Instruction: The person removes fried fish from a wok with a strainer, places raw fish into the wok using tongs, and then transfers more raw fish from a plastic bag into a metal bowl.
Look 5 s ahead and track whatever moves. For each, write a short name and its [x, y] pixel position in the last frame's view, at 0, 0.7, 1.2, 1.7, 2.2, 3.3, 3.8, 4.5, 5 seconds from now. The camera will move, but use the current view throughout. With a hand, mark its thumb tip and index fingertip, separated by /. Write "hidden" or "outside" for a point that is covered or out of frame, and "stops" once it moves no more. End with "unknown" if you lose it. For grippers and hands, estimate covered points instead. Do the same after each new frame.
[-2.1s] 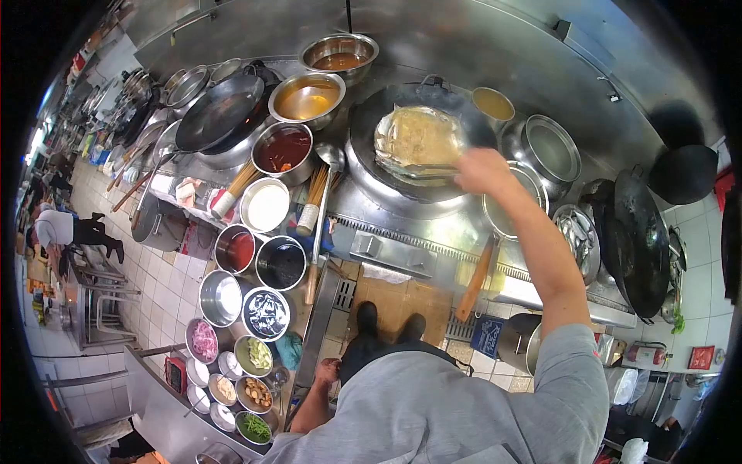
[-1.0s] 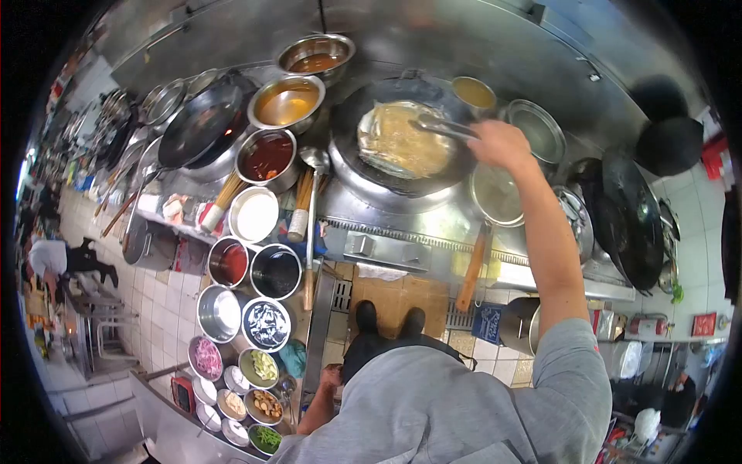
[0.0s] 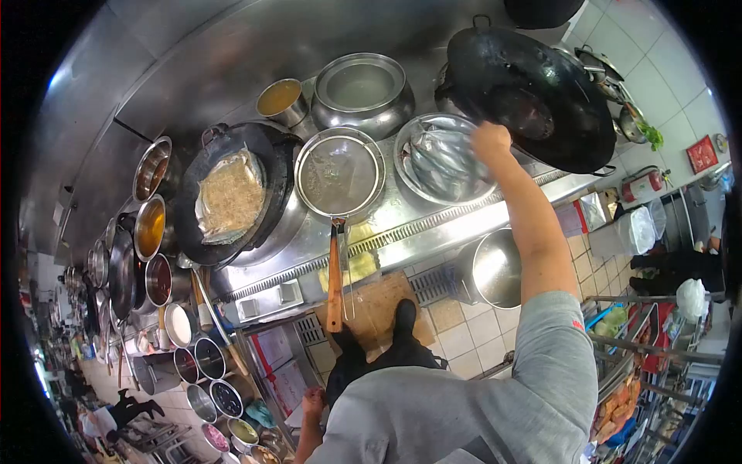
metal tongs: [458, 138] [454, 136] [459, 147] [341, 146] [220, 224] [181, 253] [208, 317] hidden hidden
small silver fish: hidden hidden [433, 140] [301, 141] [222, 234] [223, 234] [223, 234] hidden hidden
left hand: [320, 388]/[321, 389] [328, 384]/[328, 383] [332, 391]/[332, 393] [319, 381]/[320, 380] [304, 396]/[307, 394] [299, 393]/[303, 396] [304, 391]/[305, 395] [296, 364]/[291, 369] [377, 379]/[374, 379]
right hand: [478, 141]/[481, 140] [480, 146]/[477, 139] [494, 154]/[491, 147] [381, 154]/[378, 145] [234, 224]/[239, 229] [192, 275]/[207, 263] [222, 324]/[224, 308] [290, 372]/[295, 360] [429, 424]/[429, 420]

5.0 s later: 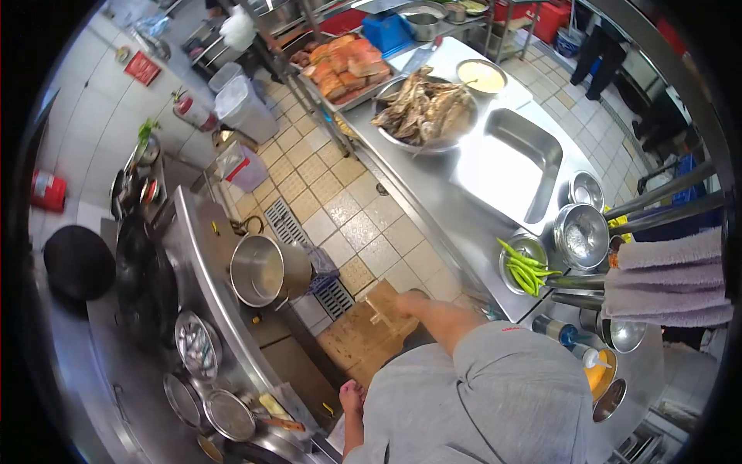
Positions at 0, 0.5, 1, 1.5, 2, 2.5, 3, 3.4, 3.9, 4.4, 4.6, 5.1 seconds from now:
left hand: [355, 380]/[356, 383] [345, 370]/[343, 371] [337, 355]/[344, 361] [279, 246]/[283, 244] [235, 170]/[239, 170] [190, 125]/[192, 126] [157, 38]/[156, 37] [154, 20]/[154, 19] stops
right hand: [402, 312]/[402, 309] [413, 292]/[415, 290] [391, 266]/[398, 269] [395, 231]/[396, 231] [302, 134]/[308, 135] [281, 110]/[284, 109] [229, 61]/[230, 63] [187, 22]/[187, 23] [176, 19]/[174, 19] [161, 25]/[158, 22] stops

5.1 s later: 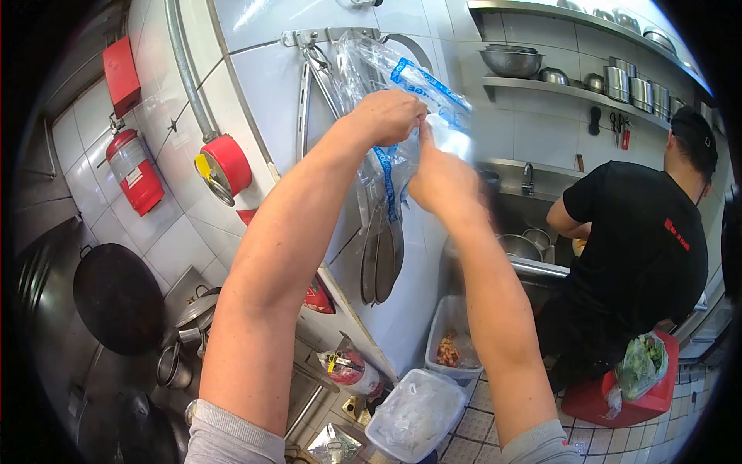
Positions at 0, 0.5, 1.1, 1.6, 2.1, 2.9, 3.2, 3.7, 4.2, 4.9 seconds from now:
clear plastic bag with blue print: hidden [446, 127] [444, 122] [444, 125] [435, 113] [361, 76] [320, 149] [249, 300] [216, 380] [203, 457]
left hand: [415, 121]/[416, 119] [400, 109]/[397, 109] [419, 143]/[416, 135] [423, 138]/[422, 131] [386, 82]/[389, 92] [288, 19]/[303, 28] [215, 106]/[232, 108] [178, 255]/[187, 252] [198, 373]/[196, 365] outside
right hand: [426, 178]/[428, 132] [430, 172]/[426, 141] [451, 131]/[460, 112] [447, 141]/[455, 116] [450, 139]/[456, 129] [374, 168]/[404, 160] [417, 165]/[429, 121] [270, 292]/[265, 282] [220, 378]/[224, 375] outside

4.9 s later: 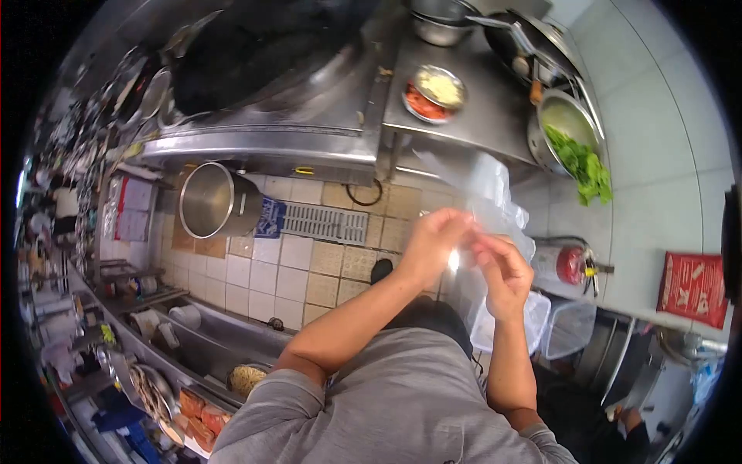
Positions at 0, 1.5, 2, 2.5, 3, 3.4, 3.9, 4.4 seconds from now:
clear plastic bag with blue print: [485, 209] [134, 278] [103, 281] [84, 259] [84, 219] [90, 205] [79, 201] [73, 207]
left hand: [467, 222]/[474, 228] [120, 275]/[129, 285] [99, 278]/[103, 276] [80, 253]/[83, 251] [82, 223]/[86, 221] [87, 206]/[90, 205] [78, 199]/[80, 198] [71, 206]/[74, 206]
right hand: [482, 254]/[483, 235] [130, 260]/[136, 260] [100, 273]/[102, 271] [81, 246]/[84, 245] [86, 218]/[89, 219] [91, 202]/[93, 204] [79, 201]/[81, 201] [72, 213]/[73, 213]

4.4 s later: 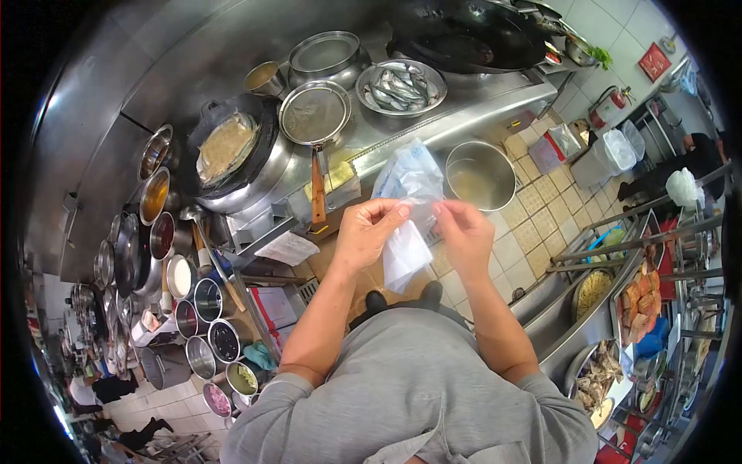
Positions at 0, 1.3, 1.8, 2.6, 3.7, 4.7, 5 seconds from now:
clear plastic bag with blue print: [409, 209] [354, 253] [373, 266] [392, 229] [386, 189] [343, 80] [373, 38]
metal bowl of raw fish: [401, 87] [401, 87] [401, 87] [401, 87] [401, 87] [418, 102] [422, 98]
left hand: [404, 210]/[408, 209] [334, 237]/[335, 237] [309, 248]/[311, 249] [341, 223]/[340, 210] [340, 220]/[330, 186] [327, 90]/[316, 65] [360, 53]/[362, 34]
right hand: [437, 209]/[437, 207] [374, 231]/[381, 238] [427, 257]/[430, 252] [455, 224]/[445, 205] [441, 179]/[433, 171] [459, 110]/[456, 111] [474, 107]/[469, 107]

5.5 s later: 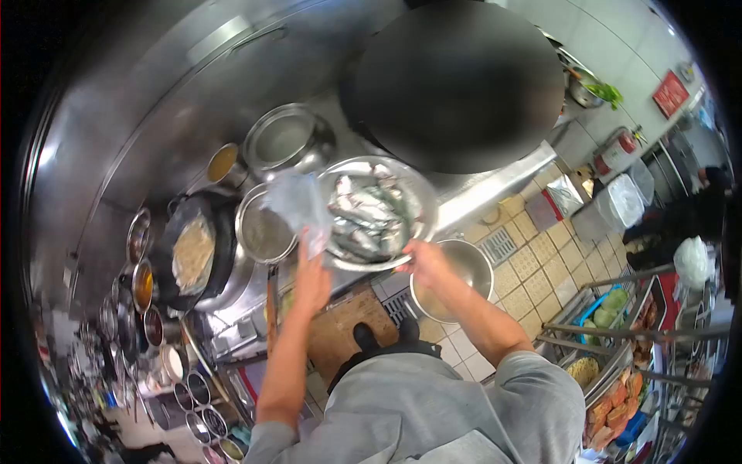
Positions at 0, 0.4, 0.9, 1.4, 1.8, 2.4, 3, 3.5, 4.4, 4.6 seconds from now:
clear plastic bag with blue print: [299, 203] [299, 249] [309, 271] [304, 196] [309, 184] [278, 212] [274, 270] [286, 278] [332, 197] [339, 190]
metal bowl of raw fish: [373, 213] [353, 239] [343, 241] [353, 249] [353, 239] [362, 221] [341, 249] [331, 260] [368, 247] [369, 240]
left hand: [319, 265]/[320, 232] [334, 291]/[305, 271] [300, 238]/[292, 230] [309, 191]/[311, 191] [308, 236]/[295, 213] [300, 253]/[300, 251] [284, 262]/[256, 257] [273, 228]/[270, 227] [297, 219]/[281, 212] [308, 229]/[304, 228]
right hand: [407, 246]/[403, 242] [388, 248]/[391, 250] [378, 248]/[387, 247] [398, 255]/[401, 260] [402, 256]/[401, 252] [408, 251]/[405, 248] [381, 258]/[388, 253] [375, 268]/[379, 274] [414, 266]/[411, 268] [410, 265]/[406, 263]

